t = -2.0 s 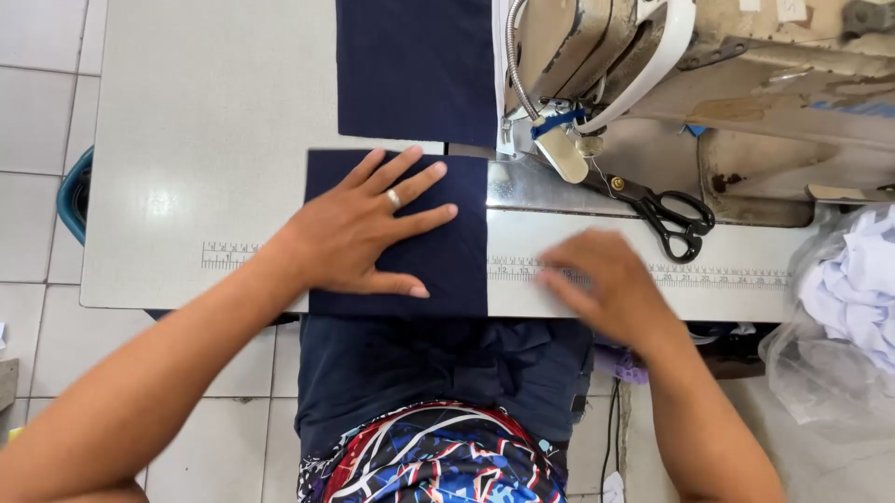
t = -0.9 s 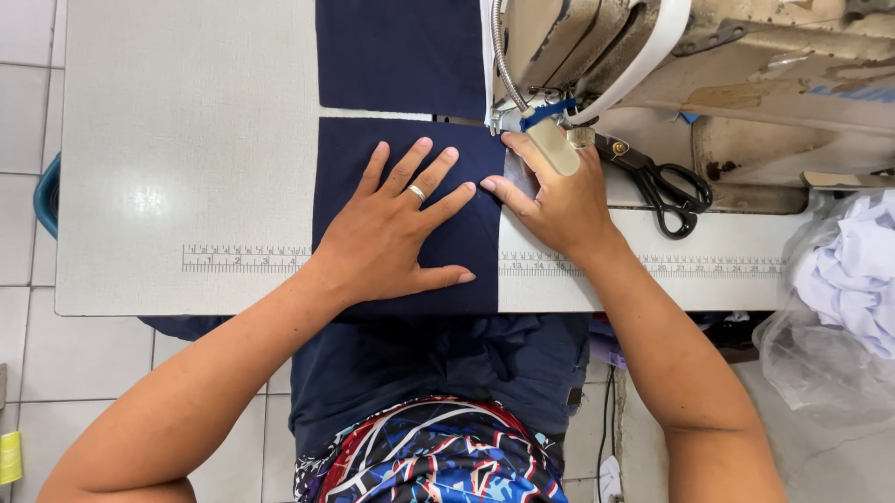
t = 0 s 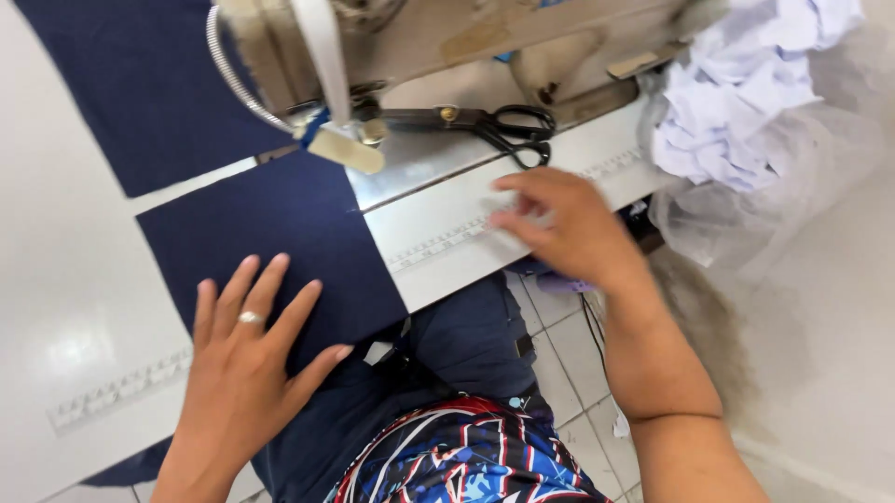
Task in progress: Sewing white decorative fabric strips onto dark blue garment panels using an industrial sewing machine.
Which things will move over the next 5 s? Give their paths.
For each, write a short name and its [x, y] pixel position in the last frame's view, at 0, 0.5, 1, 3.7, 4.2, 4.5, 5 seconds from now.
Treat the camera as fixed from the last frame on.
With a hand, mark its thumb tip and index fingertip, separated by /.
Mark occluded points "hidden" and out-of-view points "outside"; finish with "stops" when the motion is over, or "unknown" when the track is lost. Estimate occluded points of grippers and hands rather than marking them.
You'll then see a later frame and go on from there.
long white fabric strip: hidden hidden hidden [559, 319] [357, 394] [445, 397] [389, 445]
left hand: [341, 349]/[313, 287] [368, 360]/[346, 308] [381, 386]/[362, 336] unknown
right hand: [497, 216]/[498, 185] [779, 83]/[790, 38] [762, 31]/[768, 42] [681, 147]/[683, 152] [447, 472]/[453, 459] [557, 331]/[578, 340] [429, 419]/[442, 407]

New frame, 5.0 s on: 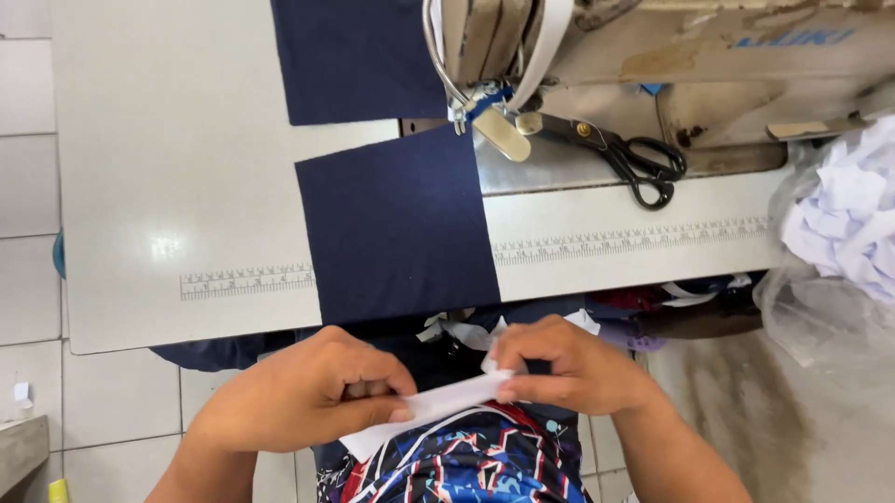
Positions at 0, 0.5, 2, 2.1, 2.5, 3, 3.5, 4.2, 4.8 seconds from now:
dark blue fabric panel: [399, 228] [399, 228] [399, 228] [399, 228] [399, 228] [399, 228] [399, 228] [399, 228] [384, 242]
long white fabric strip: [447, 401] [455, 396] [446, 307] [448, 307] [452, 319] [469, 252] [480, 228] [469, 232] [472, 253]
left hand: [417, 403]/[417, 411] [456, 384]/[464, 385] [397, 286]/[412, 285] [393, 278]/[412, 282] [395, 292]/[412, 288] [397, 228]/[389, 226] [434, 145]/[423, 147] [448, 152]/[435, 168] [456, 195]/[450, 194]
right hand: [489, 393]/[501, 387] [476, 381]/[484, 386] [485, 317]/[483, 305] [482, 316]/[484, 306] [491, 333]/[498, 330] [502, 267]/[510, 269] [491, 234]/[496, 222] [469, 258]/[466, 232] [475, 243]/[471, 236]

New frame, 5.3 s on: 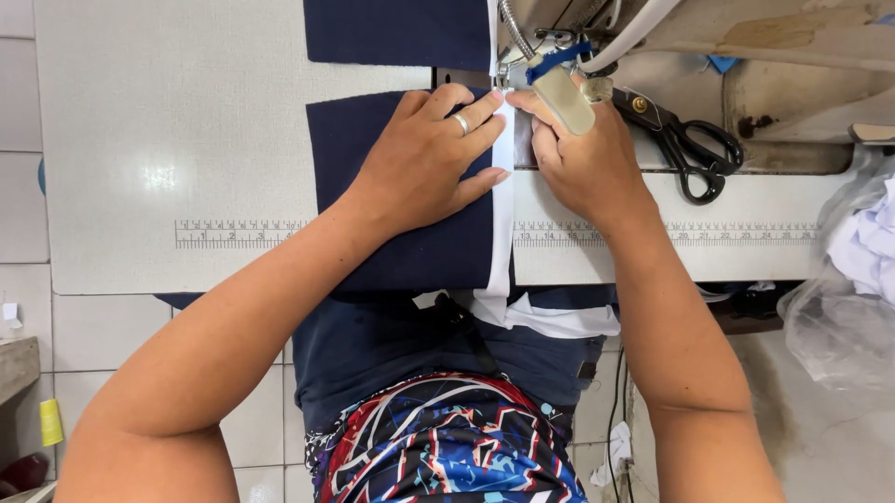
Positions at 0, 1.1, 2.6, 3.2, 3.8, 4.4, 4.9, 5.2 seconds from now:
long white fabric strip: [502, 224] [505, 221] [493, 249] [491, 246] [490, 239] [501, 224] [502, 213] [503, 213]
left hand: [501, 175]/[494, 127] [500, 157]/[501, 110] [482, 322]/[482, 310] [484, 326]/[479, 323] [485, 322]/[475, 322] [480, 287]/[480, 272] [476, 271]/[501, 227] [478, 273]/[500, 236]
right hand: [548, 117]/[508, 97] [542, 146]/[528, 104] [455, 433]/[475, 427] [512, 327]/[513, 316] [505, 271]/[507, 253] [503, 278]/[488, 283] stops

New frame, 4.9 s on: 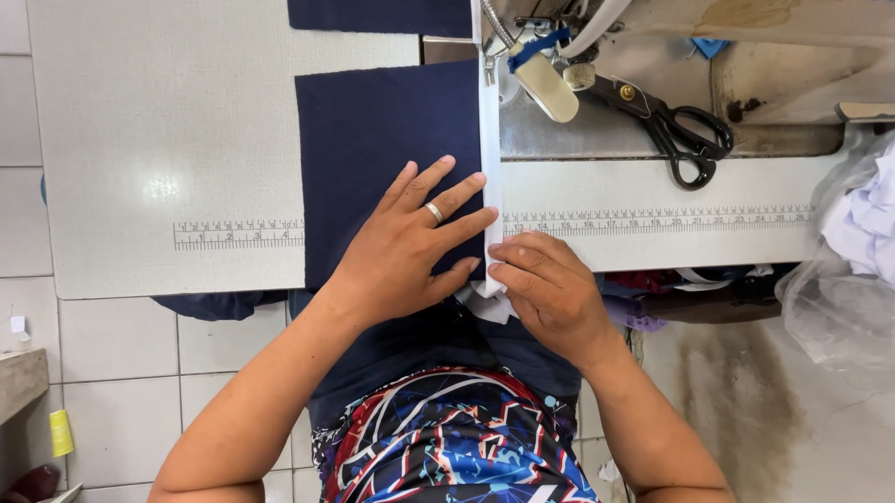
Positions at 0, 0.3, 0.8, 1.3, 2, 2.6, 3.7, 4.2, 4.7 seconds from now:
dark blue fabric panel: [396, 179] [397, 179] [403, 169] [396, 153] [393, 155] [400, 172] stops
long white fabric strip: [492, 203] [493, 202] [500, 191] [493, 180] [490, 193] [492, 233] [499, 211] [499, 197] [496, 188]
left hand: [470, 261]/[493, 216] [472, 263]/[492, 225] [480, 253]/[498, 211] [476, 215]/[489, 168] [469, 211]/[482, 150] [483, 308]/[479, 307] [483, 288]/[484, 279] [476, 267]/[494, 203] [478, 266]/[496, 235]
right hand: [494, 270]/[484, 272] [495, 269]/[486, 271] [506, 247]/[494, 248] [507, 197]/[493, 199] [512, 309]/[521, 309] [468, 393]/[488, 402] [508, 276]/[496, 280] [508, 280]/[502, 279] [503, 274]/[501, 275]

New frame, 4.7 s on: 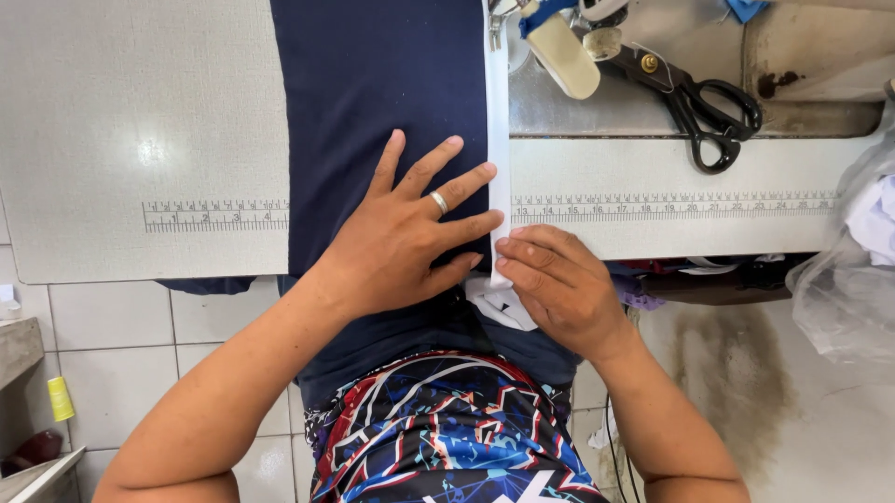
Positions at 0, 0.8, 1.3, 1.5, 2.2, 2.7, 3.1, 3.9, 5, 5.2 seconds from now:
dark blue fabric panel: [389, 142] [383, 131] [376, 107] [379, 113] [379, 113] [379, 113] [379, 113] [378, 89] [386, 126] [384, 131]
long white fabric strip: [499, 168] [499, 157] [495, 132] [498, 145] [499, 176] [498, 151] [510, 132] [502, 109] [505, 145] [504, 145]
left hand: [477, 253]/[497, 220] [473, 183]/[492, 145] [466, 163]/[489, 120] [474, 230]/[489, 181] [493, 312]/[481, 319] [493, 320]/[482, 326] [492, 290]/[489, 273] [479, 255]/[504, 183] [481, 258]/[505, 185] [481, 260]/[509, 203]
right hand: [504, 264]/[502, 265] [508, 177]/[499, 184] [507, 281]/[510, 274] [478, 300]/[492, 278] [470, 363]/[493, 377] [518, 292]/[510, 280] [526, 281]/[512, 281] [516, 285]/[507, 286] [516, 277]/[509, 279] [517, 276]/[510, 279]

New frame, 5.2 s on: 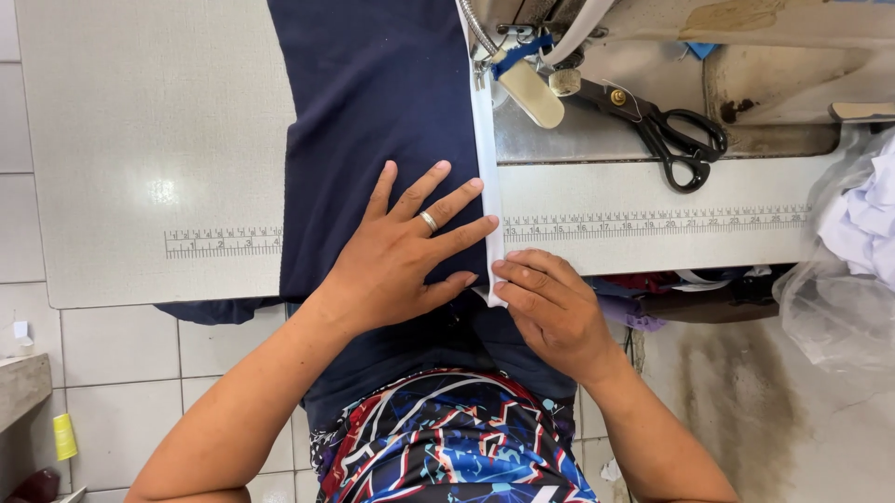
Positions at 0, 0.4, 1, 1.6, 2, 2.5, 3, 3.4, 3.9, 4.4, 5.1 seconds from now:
long white fabric strip: [488, 170] [487, 168] [485, 156] [476, 146] [486, 162] [479, 213] [485, 209] [486, 208] [490, 187] [489, 183] [483, 167]
left hand: [472, 275]/[495, 222] [471, 275]/[491, 238] [465, 230]/[486, 193] [452, 188]/[471, 150] [463, 272]/[466, 236] [477, 321]/[471, 308] [486, 321]/[477, 322] [490, 323]/[483, 325] [477, 282]/[483, 272] [471, 272]/[498, 228] [470, 248]/[484, 213]
right hand: [505, 289]/[498, 290] [502, 289]/[496, 289] [499, 232]/[491, 239] [492, 196]/[481, 198] [477, 316]/[481, 305] [453, 378]/[468, 379] [500, 294]/[499, 286] [496, 290]/[489, 292] [505, 291]/[492, 290] [506, 291]/[499, 290] [498, 250]/[491, 255]

